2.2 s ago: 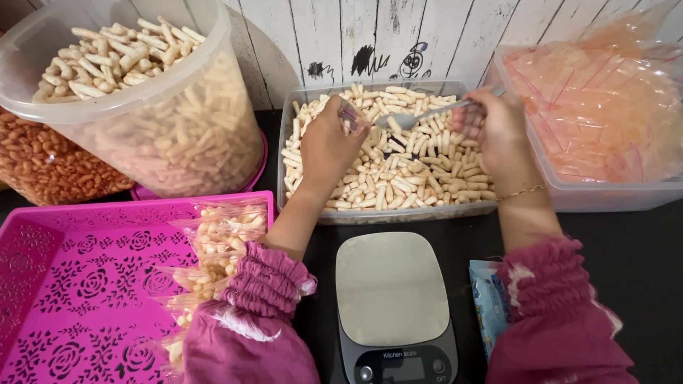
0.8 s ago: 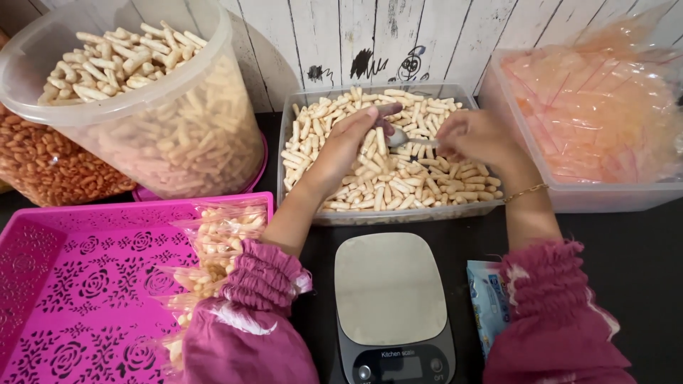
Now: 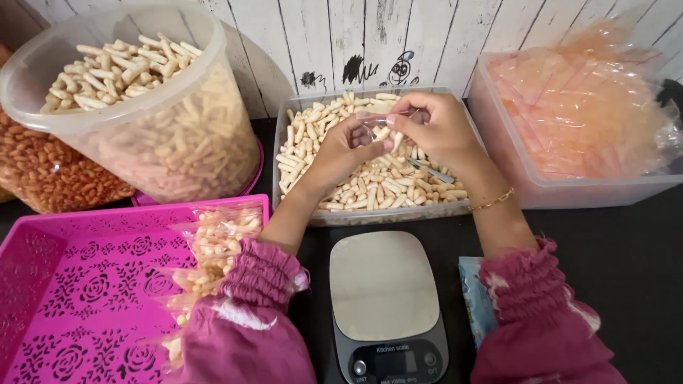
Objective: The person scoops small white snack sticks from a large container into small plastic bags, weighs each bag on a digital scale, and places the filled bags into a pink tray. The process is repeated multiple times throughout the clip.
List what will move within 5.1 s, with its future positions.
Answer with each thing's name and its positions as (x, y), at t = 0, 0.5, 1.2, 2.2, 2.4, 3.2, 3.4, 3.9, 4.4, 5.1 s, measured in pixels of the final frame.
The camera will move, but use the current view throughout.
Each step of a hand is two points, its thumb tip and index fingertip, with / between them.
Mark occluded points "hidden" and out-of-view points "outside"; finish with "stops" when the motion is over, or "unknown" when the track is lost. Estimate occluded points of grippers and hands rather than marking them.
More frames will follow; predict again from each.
small clear snack bag: (384, 137) (386, 243) (381, 304) (367, 298) (367, 304) outside outside outside outside (179, 324)
left hand: (391, 149)/(384, 119) (314, 91)/(343, 103) (335, 269)/(334, 252) (348, 283)/(348, 267) (355, 295)/(355, 275) (15, 310)/(51, 284) (57, 324)/(88, 330) outside outside/(158, 381) (47, 327)/(76, 320)
right hand: (388, 122)/(389, 114) (398, 209)/(392, 211) (400, 270)/(392, 253) (376, 273)/(372, 254) (379, 277)/(375, 266) outside outside outside outside (244, 362)/(245, 351)

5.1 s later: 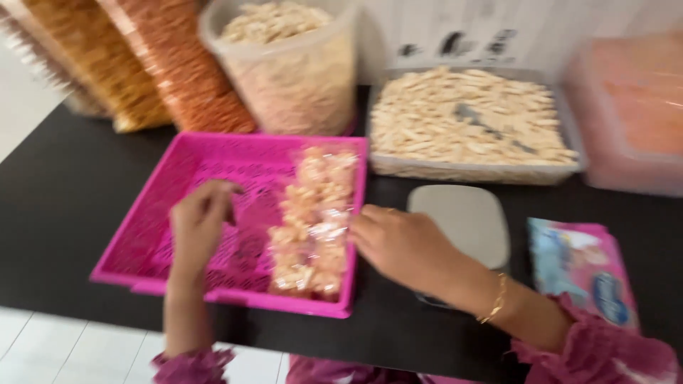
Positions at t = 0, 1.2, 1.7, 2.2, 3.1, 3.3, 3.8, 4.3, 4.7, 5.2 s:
metal spoon: (491, 128) (491, 128) (491, 128) (491, 128) (491, 128) (491, 128) (491, 128) (491, 128) (488, 119) (529, 106)
small clear snack bag: hidden outside outside (577, 39) (470, 73) (472, 88) (481, 98) (452, 74) (459, 78) (453, 80)
left hand: (227, 189)/(242, 189) (665, 114)/(650, 68) (634, 120)/(627, 118) (591, 43)/(579, 38) (472, 74)/(463, 78) (479, 98)/(481, 42) (473, 106)/(481, 80) (457, 82)/(452, 67) (462, 85)/(457, 73) (456, 92)/(453, 77)
right hand: (354, 240)/(355, 234) outside outside (581, 39)/(590, 32) (493, 70)/(476, 68) (486, 79)/(469, 73) (480, 101)/(474, 114) (509, 92)/(505, 107) (502, 132)/(504, 135) (548, 71)/(549, 80)

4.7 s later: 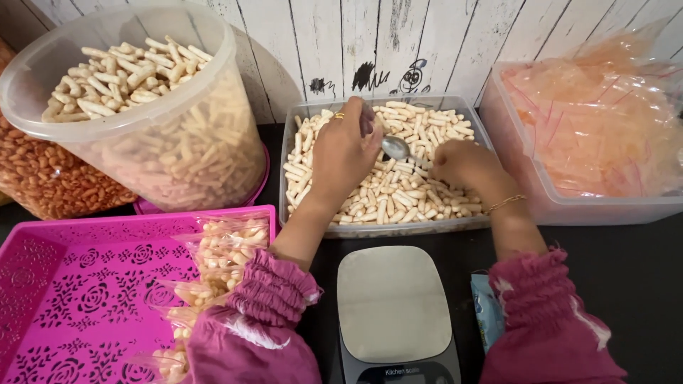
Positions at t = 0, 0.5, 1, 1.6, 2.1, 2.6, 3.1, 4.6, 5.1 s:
metal spoon: (416, 159) (456, 145) (428, 141) (424, 112) (416, 108) (423, 98) (430, 135) (427, 96) (428, 100)
small clear snack bag: (375, 128) (369, 129) (368, 132) (372, 144) (371, 144) (367, 136) (363, 131) (371, 135) (372, 138)
left hand: (379, 135)/(372, 123) (375, 141)/(368, 127) (372, 145)/(366, 133) (378, 159)/(367, 138) (383, 146)/(365, 132) (384, 138)/(367, 126) (376, 139)/(364, 125) (394, 140)/(375, 130) (400, 140)/(384, 123)
right hand: (432, 174)/(436, 174) (471, 108)/(473, 116) (435, 128)/(426, 140) (454, 90)/(445, 101) (441, 84)/(431, 95) (457, 78)/(441, 88) (441, 121)/(435, 128) (459, 78)/(447, 89) (467, 74)/(453, 85)

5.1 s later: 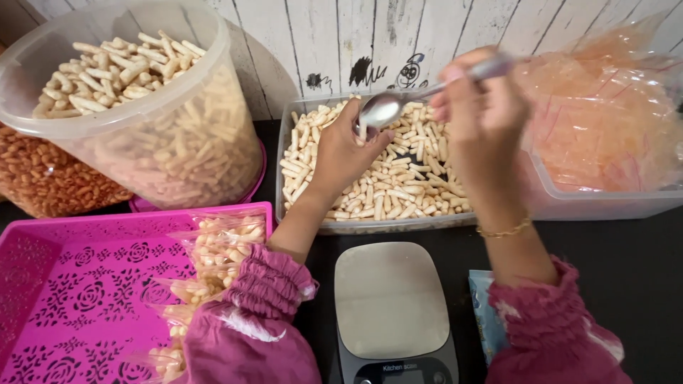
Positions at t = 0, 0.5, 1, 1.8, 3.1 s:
metal spoon: (422, 94) (413, 95) (461, 74) hidden (418, 238)
small clear snack bag: (367, 133) (364, 135) (373, 156) (379, 145) (387, 310)
left hand: (395, 135)/(379, 118) (396, 130)/(378, 115) (377, 119)/(389, 101) (384, 122)/(377, 98) (345, 267)/(343, 254)
right hand: (461, 67)/(447, 78) (443, 77)/(432, 87) (498, 50)/(485, 59) (377, 159)/(383, 119) (399, 290)/(393, 272)

